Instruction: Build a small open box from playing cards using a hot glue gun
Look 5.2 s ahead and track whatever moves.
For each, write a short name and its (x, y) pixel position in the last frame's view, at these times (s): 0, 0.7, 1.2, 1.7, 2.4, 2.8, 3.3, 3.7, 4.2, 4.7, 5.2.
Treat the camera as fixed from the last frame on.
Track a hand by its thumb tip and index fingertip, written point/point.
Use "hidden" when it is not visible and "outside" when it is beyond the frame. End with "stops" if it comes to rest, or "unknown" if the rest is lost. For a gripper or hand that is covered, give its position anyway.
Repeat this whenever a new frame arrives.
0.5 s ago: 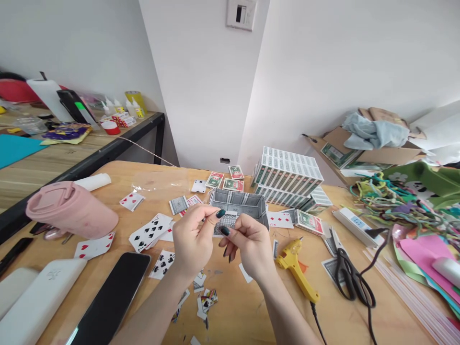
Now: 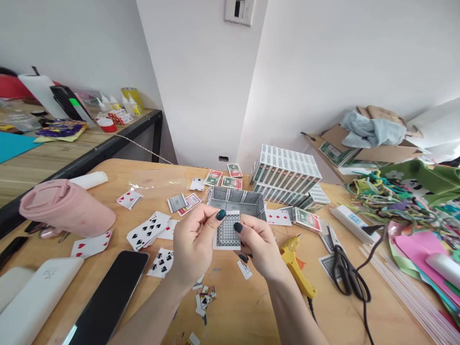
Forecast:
cut grey-backed card panel: (228, 231) (221, 220) (220, 214) (213, 220) (213, 222) (213, 222) (214, 223) (212, 221) (212, 221) (213, 223) (217, 224)
left hand: (220, 213)/(221, 226) (211, 207)/(212, 217) (211, 216)/(219, 202) (202, 217)/(209, 216) (202, 217)/(202, 218) (201, 217)/(203, 218) (204, 218)/(208, 219) (201, 216)/(204, 217) (200, 217)/(205, 218) (205, 219)/(211, 220) (212, 222)/(216, 222)
right hand: (236, 223)/(247, 245) (229, 223)/(234, 246) (230, 212)/(226, 215) (224, 225)/(218, 228) (226, 224)/(220, 228) (225, 224)/(221, 228) (225, 225)/(220, 227) (226, 224)/(220, 228) stops

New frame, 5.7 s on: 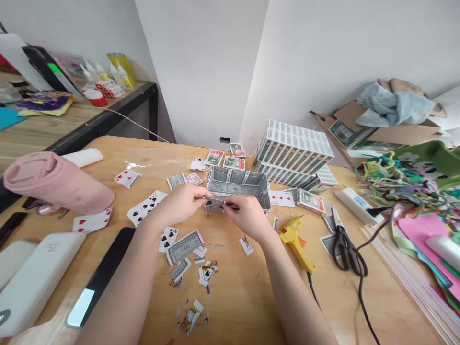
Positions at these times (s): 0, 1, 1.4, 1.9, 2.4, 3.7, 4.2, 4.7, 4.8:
cut grey-backed card panel: (216, 202) (223, 204) (225, 205) (225, 206) (227, 205) (222, 206) stops
left hand: (206, 200)/(214, 201) (215, 204)/(224, 207) (213, 203)/(224, 207) (215, 202)/(224, 205) (217, 202)/(226, 207) (213, 205)/(221, 205) (211, 205)/(218, 208) (217, 207)/(224, 210) (215, 204)/(223, 207)

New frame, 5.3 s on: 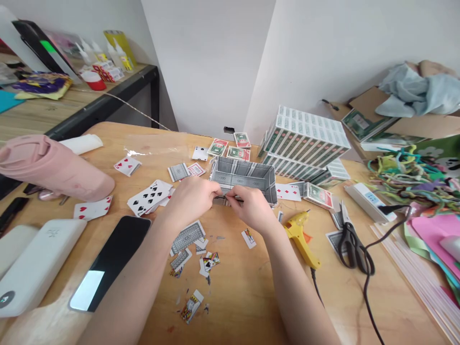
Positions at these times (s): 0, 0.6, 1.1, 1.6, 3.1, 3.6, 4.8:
cut grey-backed card panel: (222, 196) (222, 199) (221, 199) (229, 195) (223, 209) (225, 202) (227, 200)
left hand: (208, 193)/(219, 196) (207, 193)/(215, 197) (207, 193)/(213, 198) (214, 188)/(222, 191) (215, 207)/(223, 209) (206, 202)/(221, 204) (205, 200)/(225, 196)
right hand: (229, 197)/(228, 203) (233, 203)/(226, 201) (232, 201)/(228, 203) (247, 194)/(240, 196) (234, 210)/(227, 217) (236, 201)/(230, 205) (237, 198)/(232, 203)

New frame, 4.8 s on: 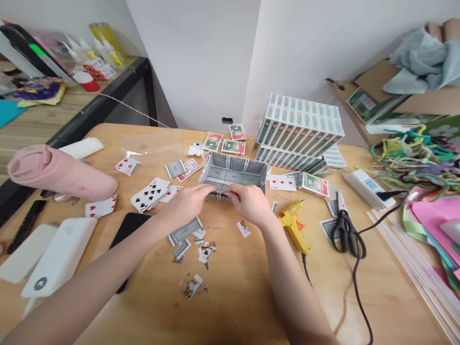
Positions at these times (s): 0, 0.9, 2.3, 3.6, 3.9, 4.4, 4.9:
cut grey-backed card panel: (219, 195) (219, 195) (208, 192) (206, 193) (205, 192) hidden hidden
left hand: (199, 196)/(217, 190) (204, 194)/(218, 196) (215, 201)/(204, 182) (212, 200)/(201, 180) (212, 201)/(193, 178) (211, 203)/(200, 182) (210, 207)/(211, 190)
right hand: (229, 192)/(225, 197) (230, 194)/(223, 197) (216, 190)/(209, 192) (217, 194)/(214, 196) (209, 194)/(212, 195) (207, 195)/(207, 195) (240, 199)/(237, 185)

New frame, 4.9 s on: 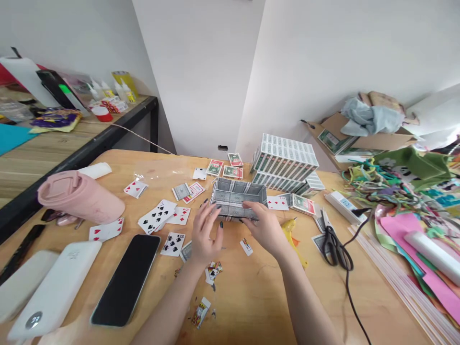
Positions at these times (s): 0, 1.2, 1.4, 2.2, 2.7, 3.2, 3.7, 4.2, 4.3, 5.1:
open grey playing-card box: (239, 198) (231, 202) (226, 205) stops
small grey card strip: (213, 253) (213, 253) (213, 253) (213, 253) (213, 253) (213, 253) (213, 253) (211, 249) (213, 250) (256, 236)
trimmed grey-backed playing card: (186, 252) (186, 252) (186, 252) (186, 252) (186, 252) (186, 252) (186, 252) (199, 239) stops
left hand: (219, 225)/(222, 209) (226, 227)/(223, 239) (230, 231)/(230, 241) (204, 245)/(214, 241) (215, 248)/(224, 246) (222, 272)/(229, 260) (196, 270)/(206, 261) (193, 255)/(202, 242) (193, 255)/(201, 242) (233, 233)/(238, 229)
right hand: (245, 217)/(241, 204) (271, 240)/(259, 246) (257, 237)/(248, 228) (249, 232)/(250, 219) (252, 248)/(247, 247) (249, 241)/(248, 248) (240, 258)/(235, 254) (214, 255)/(214, 246) (217, 254)/(216, 250) (254, 242)/(249, 249)

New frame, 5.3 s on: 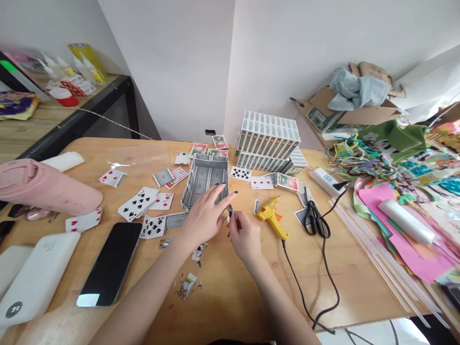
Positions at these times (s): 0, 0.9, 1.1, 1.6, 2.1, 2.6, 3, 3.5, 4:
yellow hot glue gun: (272, 217) (272, 217) (272, 217) (272, 217) (269, 211) (282, 213) (252, 228) stops
left hand: (221, 213)/(235, 194) (221, 209)/(234, 195) (221, 209)/(233, 196) (220, 210)/(235, 194) (234, 214)/(226, 208) (226, 212)/(223, 221) (220, 215)/(217, 222) stops
right hand: (234, 216)/(229, 222) (230, 215)/(227, 220) (230, 213)/(226, 220) (224, 216)/(227, 209) (273, 228)/(274, 212) (273, 221)/(273, 222) (243, 234)/(242, 238) stops

